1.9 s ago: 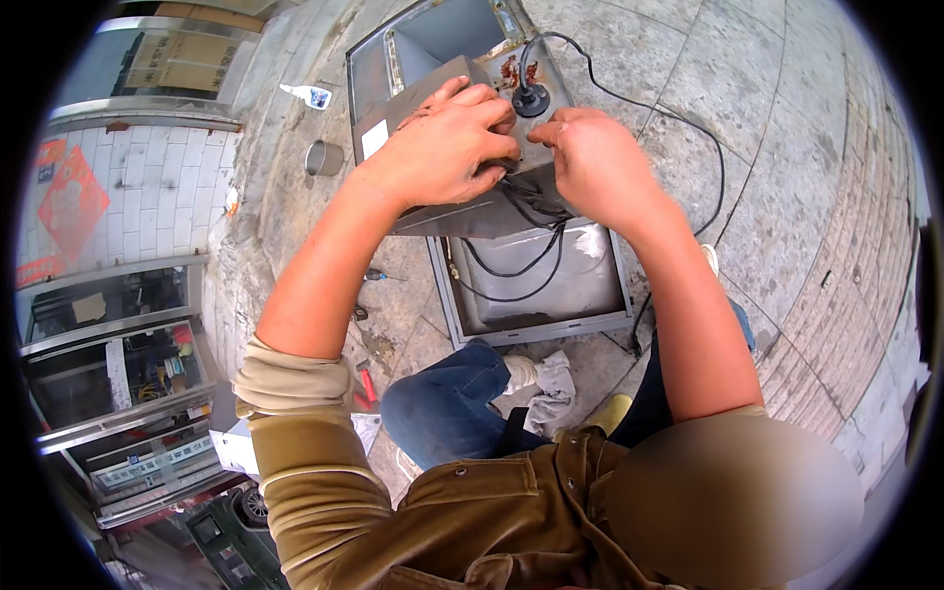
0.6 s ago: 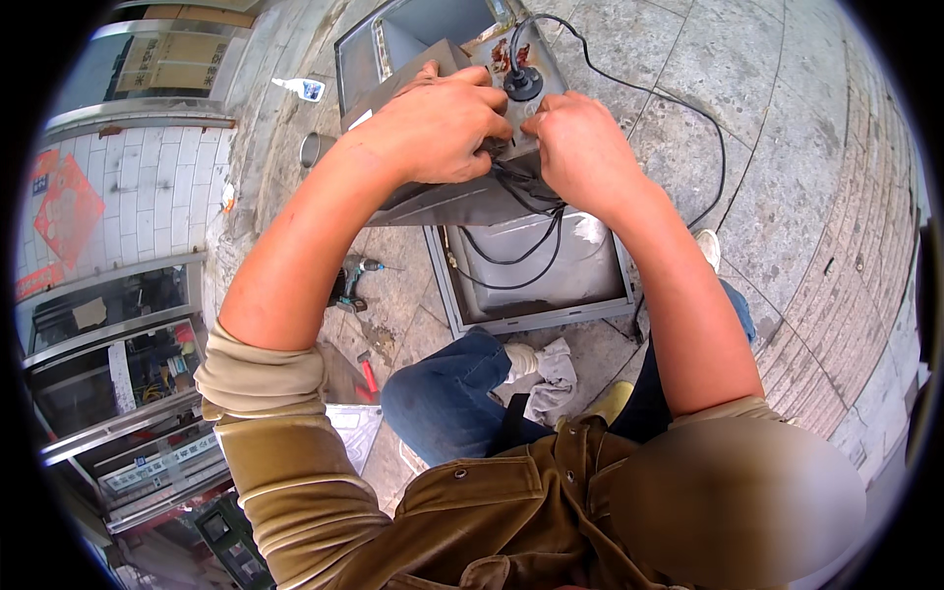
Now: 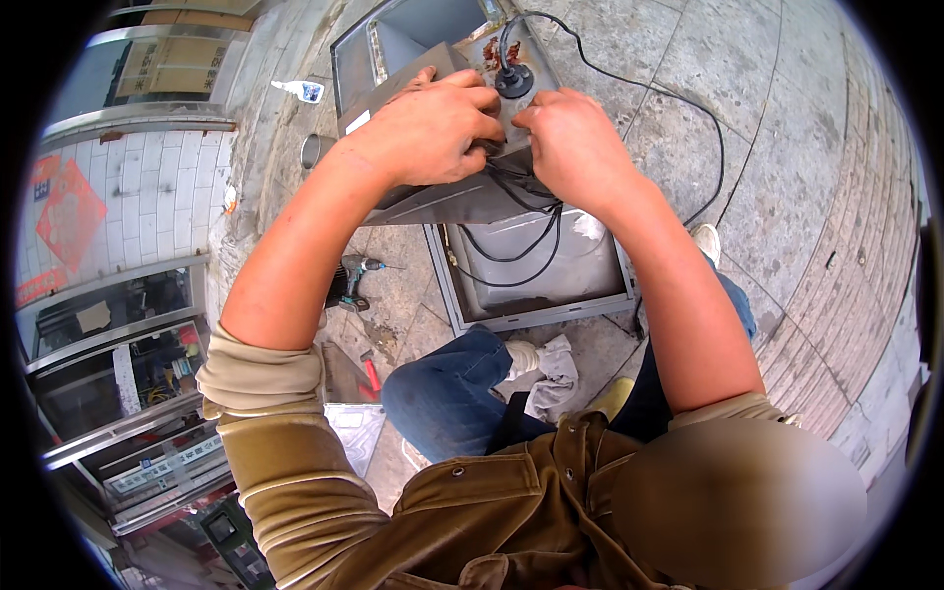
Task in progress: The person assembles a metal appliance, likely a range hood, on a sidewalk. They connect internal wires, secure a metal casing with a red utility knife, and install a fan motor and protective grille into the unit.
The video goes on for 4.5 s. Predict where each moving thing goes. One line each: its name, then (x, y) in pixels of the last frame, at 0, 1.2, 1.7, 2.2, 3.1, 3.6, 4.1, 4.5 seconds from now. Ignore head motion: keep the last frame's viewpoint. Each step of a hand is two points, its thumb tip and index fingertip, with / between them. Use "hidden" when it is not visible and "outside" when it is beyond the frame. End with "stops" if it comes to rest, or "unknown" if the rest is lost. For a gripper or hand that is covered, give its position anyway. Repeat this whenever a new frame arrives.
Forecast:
left hand: (469, 152)/(489, 137) (472, 150)/(489, 140) (474, 150)/(493, 142) (476, 149)/(489, 143) (451, 73)/(461, 55) (455, 62)/(466, 63) stops
right hand: (543, 140)/(534, 138) (546, 116)/(529, 97) (548, 112)/(532, 95) (548, 120)/(531, 104) (482, 163)/(458, 128) (488, 162)/(466, 141) (486, 161)/(475, 146) (487, 160)/(474, 143)

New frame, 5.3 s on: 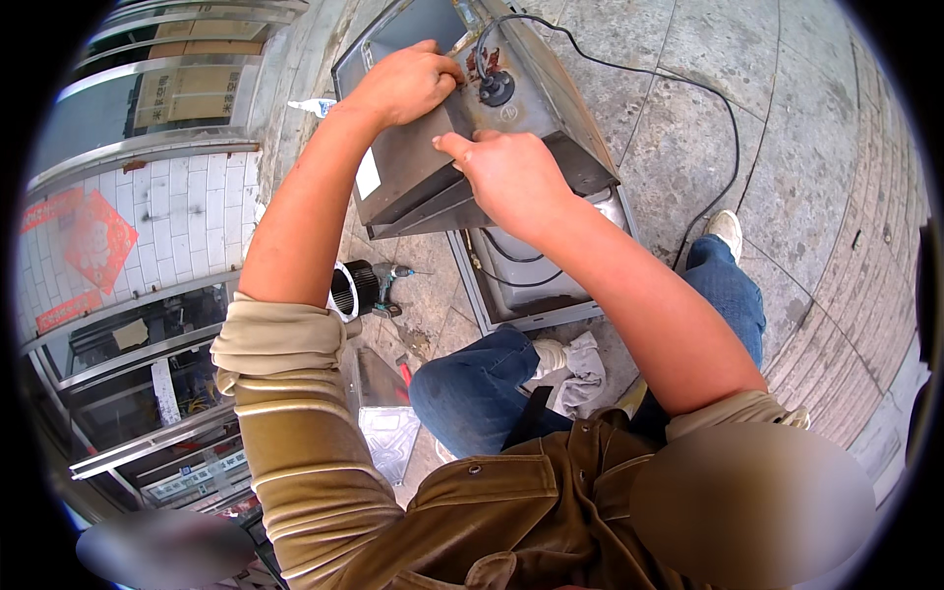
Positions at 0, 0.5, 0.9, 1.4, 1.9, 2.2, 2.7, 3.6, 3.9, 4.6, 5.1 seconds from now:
left hand: (443, 78)/(455, 76) (443, 65)/(450, 57) (446, 60)/(452, 52) (443, 58)/(451, 54) (385, 68)/(399, 53) (440, 90)/(447, 78) (447, 74)/(455, 77) (459, 74)/(460, 74) (450, 67)/(455, 58) (448, 64)/(456, 64) (452, 72)/(454, 73)
right hand: (481, 172)/(463, 153) (470, 166)/(450, 150) (526, 76)/(536, 56) (504, 120)/(527, 84) (453, 156)/(475, 141) (458, 155)/(477, 143) (458, 160)/(471, 137) stops

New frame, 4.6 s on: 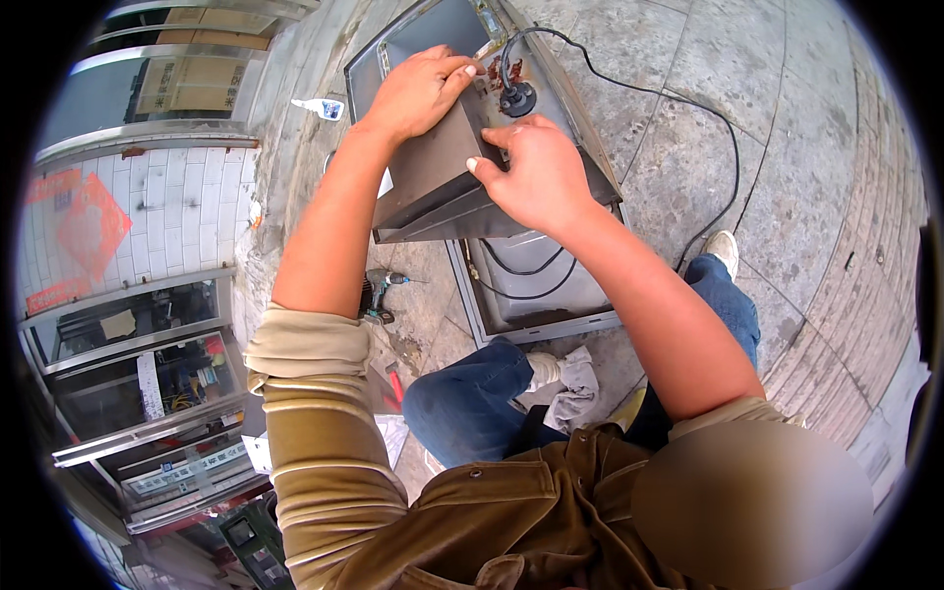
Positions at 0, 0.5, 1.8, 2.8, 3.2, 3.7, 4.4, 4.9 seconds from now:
left hand: (468, 72)/(474, 73) (471, 81)/(472, 82) (483, 78)/(472, 88) (477, 117)/(476, 79) (477, 118)/(477, 83) (477, 117)/(477, 86) (483, 110)/(477, 80) (467, 92)/(456, 57)
right hand: (476, 165)/(488, 142) (475, 170)/(487, 148) (473, 164)/(488, 153) (529, 128)/(513, 120) (529, 162)/(514, 154) (530, 166)/(506, 148) (535, 134)/(512, 116) (483, 171)/(482, 135)

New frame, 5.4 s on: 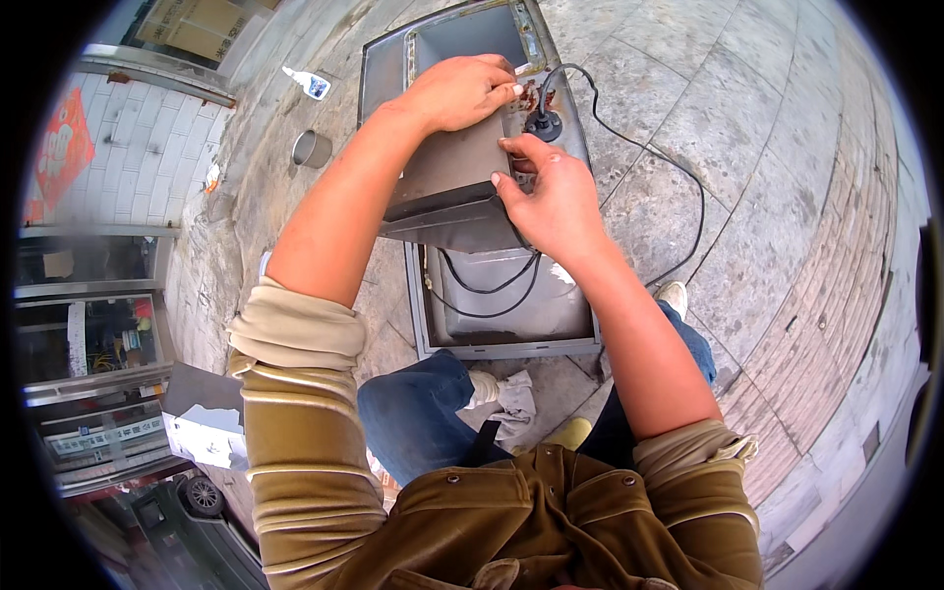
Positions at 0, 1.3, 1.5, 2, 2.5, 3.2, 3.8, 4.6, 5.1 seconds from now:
dark metal cover box with white label: (445, 159) (435, 162) (431, 155) (508, 78) (513, 58) (557, 51) outside (502, 104) (448, 137)
red-handled scraper knife: (325, 385) (325, 385) (325, 385) (325, 385) (325, 385) (325, 385) (329, 385) (343, 383) (330, 350)
left hand: (514, 86)/(507, 88) (520, 94)/(498, 96) (428, 93)/(433, 83) (359, 460)/(364, 453) (462, 452)/(466, 451) (347, 406)/(344, 402) (347, 391)/(340, 387) (349, 378)/(348, 376) (349, 344)/(336, 336)
right hand: (499, 178)/(508, 150) (497, 175)/(515, 163) (508, 162)/(523, 151) (603, 89)/(604, 76) (613, 81)/(610, 79) (646, 96)/(644, 89) (669, 70)/(676, 46) (571, 126)/(589, 130) (525, 153)/(539, 151)

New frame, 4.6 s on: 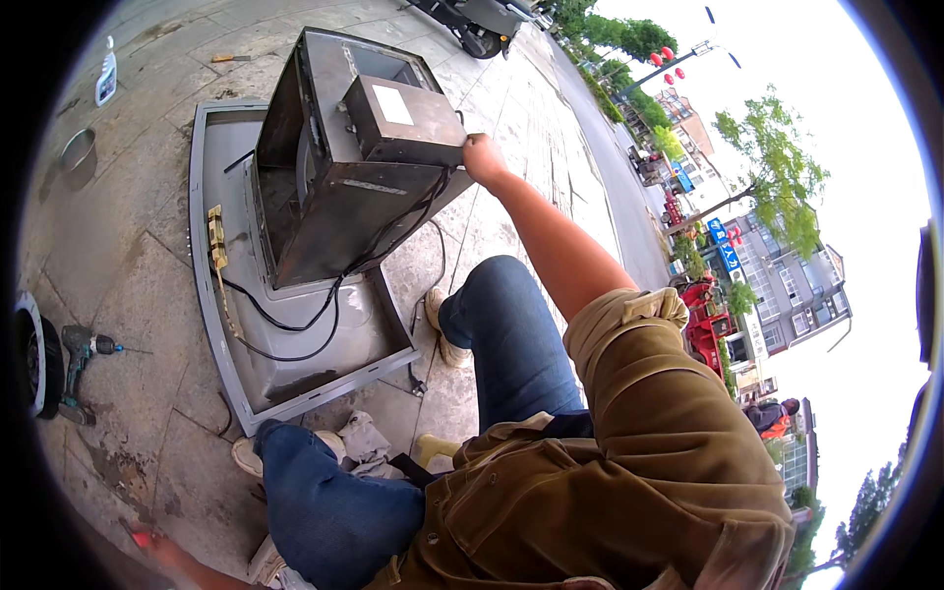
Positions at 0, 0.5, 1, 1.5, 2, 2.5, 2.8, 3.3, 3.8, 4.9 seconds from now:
dark metal cover box with white label: (404, 121) (389, 123) (392, 122) (394, 123) (396, 115) (395, 115) (383, 110) (393, 107) (405, 125) (424, 127)
red-handled scraper knife: (142, 538) (127, 460) (157, 258) (92, 294) (219, 149) (383, 34) (370, 50) (353, 46) (366, 60) (415, 57)
left hand: (144, 529)/(140, 528) (146, 446)/(123, 439) (191, 281)/(167, 257) (68, 338)/(66, 327) (209, 239)/(218, 197) (379, 79)/(364, 81) (370, 85)/(357, 88) (359, 87)/(340, 86) (368, 91)/(351, 85) (412, 84)/(393, 74)
right hand: (468, 141)/(464, 149) (438, 151)/(438, 154) (423, 157)/(420, 156) (429, 156)/(428, 152) (421, 148)/(426, 134) (412, 157)/(419, 135) (409, 152)/(416, 132) (429, 181)/(439, 148) (434, 196)/(442, 155) (435, 185)/(448, 150)

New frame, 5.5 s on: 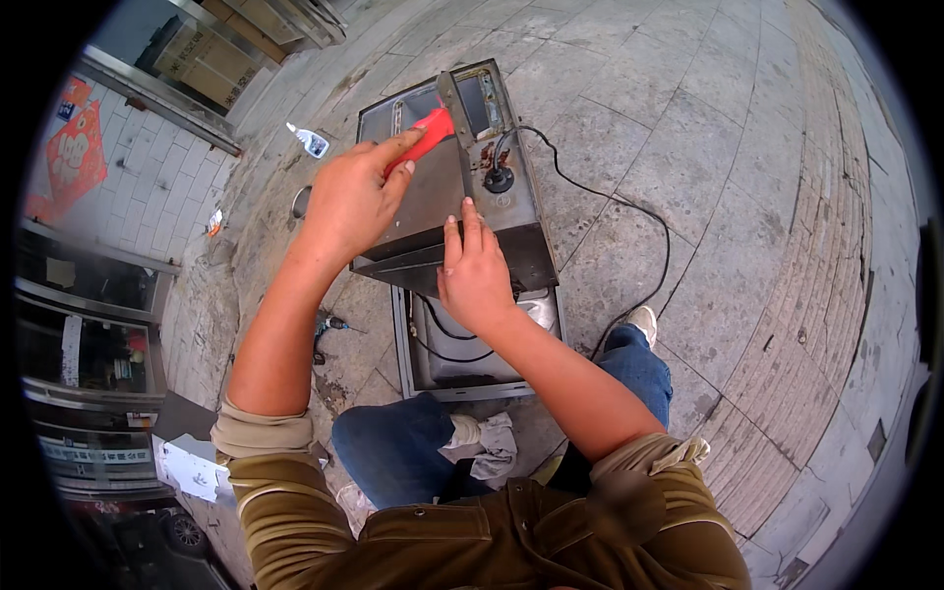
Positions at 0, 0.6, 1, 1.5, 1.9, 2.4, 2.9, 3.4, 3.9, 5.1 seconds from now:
dark metal cover box with white label: (420, 199) (417, 225) (415, 222) (416, 229) (415, 220) (416, 216) (414, 223) (414, 201) stops
red-handled scraper knife: (428, 133) (468, 141) (469, 140) (484, 136) (473, 140) (465, 139) (467, 142) (333, 151) (341, 171) (357, 164)
left hand: (403, 167)/(413, 134) (456, 166)/(459, 148) (457, 158)/(456, 147) (468, 163)/(469, 155) (458, 153)/(459, 140) (456, 150)/(454, 136) (455, 159)/(451, 148) (335, 178)/(323, 163) (339, 191)/(347, 188) (355, 188)/(355, 179)
right hand: (448, 265)/(455, 218) (450, 262)/(455, 220) (448, 260)/(452, 220) (444, 256)/(450, 222) (450, 260)/(453, 219) (443, 256)/(449, 223) (444, 255)/(453, 222) (443, 239)/(450, 219) (460, 196)/(458, 171) (463, 192)/(461, 171)

